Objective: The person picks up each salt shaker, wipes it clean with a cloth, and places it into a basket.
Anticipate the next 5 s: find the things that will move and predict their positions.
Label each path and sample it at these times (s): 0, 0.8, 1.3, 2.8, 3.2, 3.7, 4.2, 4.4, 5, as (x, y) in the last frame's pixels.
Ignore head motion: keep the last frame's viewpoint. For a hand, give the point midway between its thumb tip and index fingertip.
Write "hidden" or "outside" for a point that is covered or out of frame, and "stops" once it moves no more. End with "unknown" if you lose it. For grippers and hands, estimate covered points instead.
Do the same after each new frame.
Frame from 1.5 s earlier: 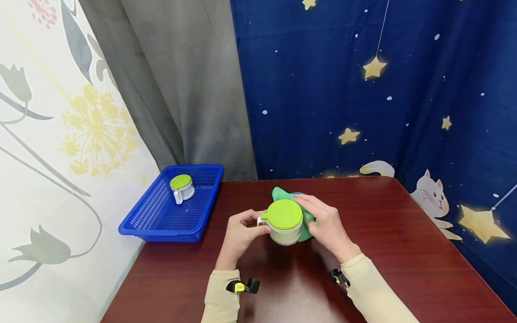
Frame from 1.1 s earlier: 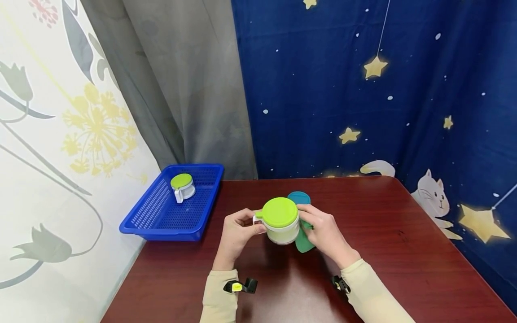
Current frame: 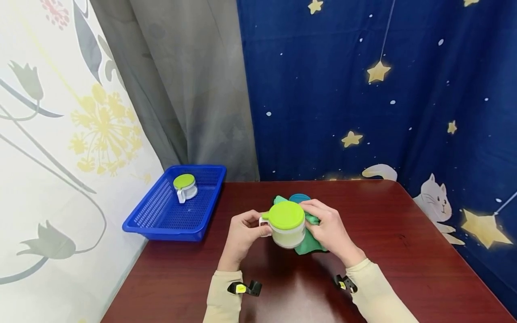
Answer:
salt shaker with lime-green lid: (287, 223) (278, 206) (284, 207) (288, 213) (292, 215) (292, 226) (295, 219) (295, 219) (293, 226)
green cleaning cloth: (309, 235) (304, 221) (306, 234) (316, 226) (316, 227) (308, 233) (319, 232) (321, 232) (309, 235)
left hand: (266, 226) (264, 216) (273, 217) (277, 225) (282, 226) (284, 228) stops
right hand: (294, 214) (296, 213) (299, 208) (308, 205) (306, 207) (294, 218) (306, 212) (308, 210) (294, 218)

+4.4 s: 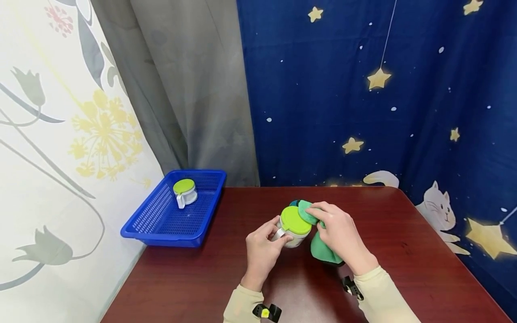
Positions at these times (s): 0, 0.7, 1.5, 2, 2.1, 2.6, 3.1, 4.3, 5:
salt shaker with lime-green lid: (294, 226) (292, 233) (299, 230) (299, 232) (297, 235) (295, 236) (286, 223) (210, 187) (196, 172)
green cleaning cloth: (321, 240) (308, 242) (320, 241) (318, 243) (313, 237) (311, 242) (314, 246) (326, 253) (333, 260)
left hand: (283, 238) (283, 238) (286, 241) (290, 237) (290, 238) (286, 242) (275, 234) (197, 189) (185, 175)
right hand: (308, 217) (293, 225) (308, 217) (303, 218) (298, 220) (293, 221) (299, 216) (314, 224) (321, 230)

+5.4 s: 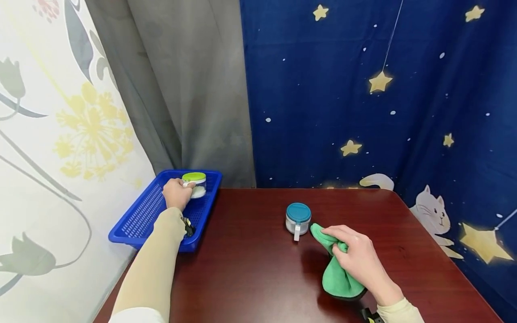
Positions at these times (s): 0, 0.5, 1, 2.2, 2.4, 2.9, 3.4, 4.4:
salt shaker with lime-green lid: (195, 184) (203, 191) (202, 192) (200, 197) stops
left hand: (184, 186) (191, 192) (188, 196) (187, 194) (191, 189) (226, 191) (260, 201) (294, 228)

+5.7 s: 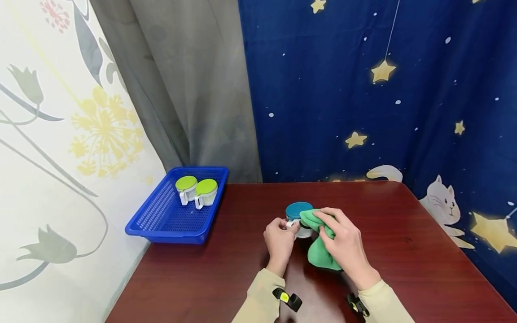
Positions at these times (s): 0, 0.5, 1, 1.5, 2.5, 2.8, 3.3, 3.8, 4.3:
salt shaker with teal lid: (299, 218) (296, 217) (292, 218) (282, 210) (283, 210) (280, 211) (278, 211) (280, 210) (288, 220)
green cleaning cloth: (320, 242) (312, 222) (305, 211) (298, 220) (304, 228) (303, 231) (308, 246) (307, 246) (312, 226)
left hand: (291, 226) (289, 225) (286, 226) (274, 221) (272, 221) (271, 221) (266, 219) (270, 219) (272, 229)
right hand: (314, 220) (308, 210) (300, 211) (290, 226) (300, 211) (297, 215) (297, 225) (299, 222) (308, 205)

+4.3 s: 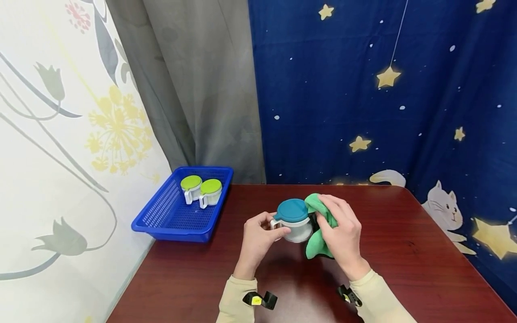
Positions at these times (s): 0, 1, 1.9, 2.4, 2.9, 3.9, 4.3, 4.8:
salt shaker with teal lid: (294, 220) (281, 213) (292, 223) (291, 222) (293, 223) (300, 230) (300, 226) (301, 231)
green cleaning cloth: (317, 226) (310, 246) (315, 230) (316, 246) (317, 245) (327, 250) (326, 249) (328, 244)
left hand: (277, 228) (270, 222) (276, 232) (273, 231) (277, 233) (279, 239) stops
right hand: (313, 206) (305, 223) (314, 209) (311, 219) (314, 220) (311, 219) (312, 219) (316, 216)

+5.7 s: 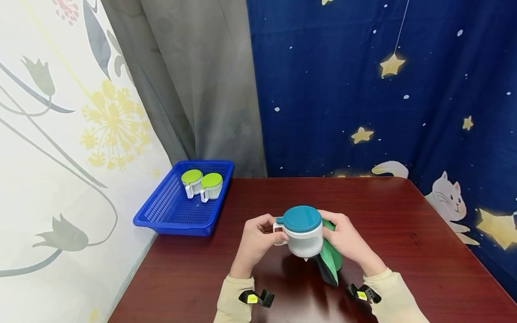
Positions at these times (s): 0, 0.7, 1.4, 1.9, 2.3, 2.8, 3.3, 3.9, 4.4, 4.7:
green cleaning cloth: (330, 252) (330, 223) (312, 207) (312, 199) (311, 208) (313, 205) (307, 201) (305, 200) (308, 200) (302, 204)
left hand: (280, 234) (281, 231) (286, 231) (289, 229) (289, 231) (288, 230) (292, 222) (289, 222) (288, 221) (287, 227)
right hand: (305, 220) (324, 199) (311, 210) (304, 219) (312, 213) (314, 208) (301, 214) (301, 204) (306, 202) (300, 208)

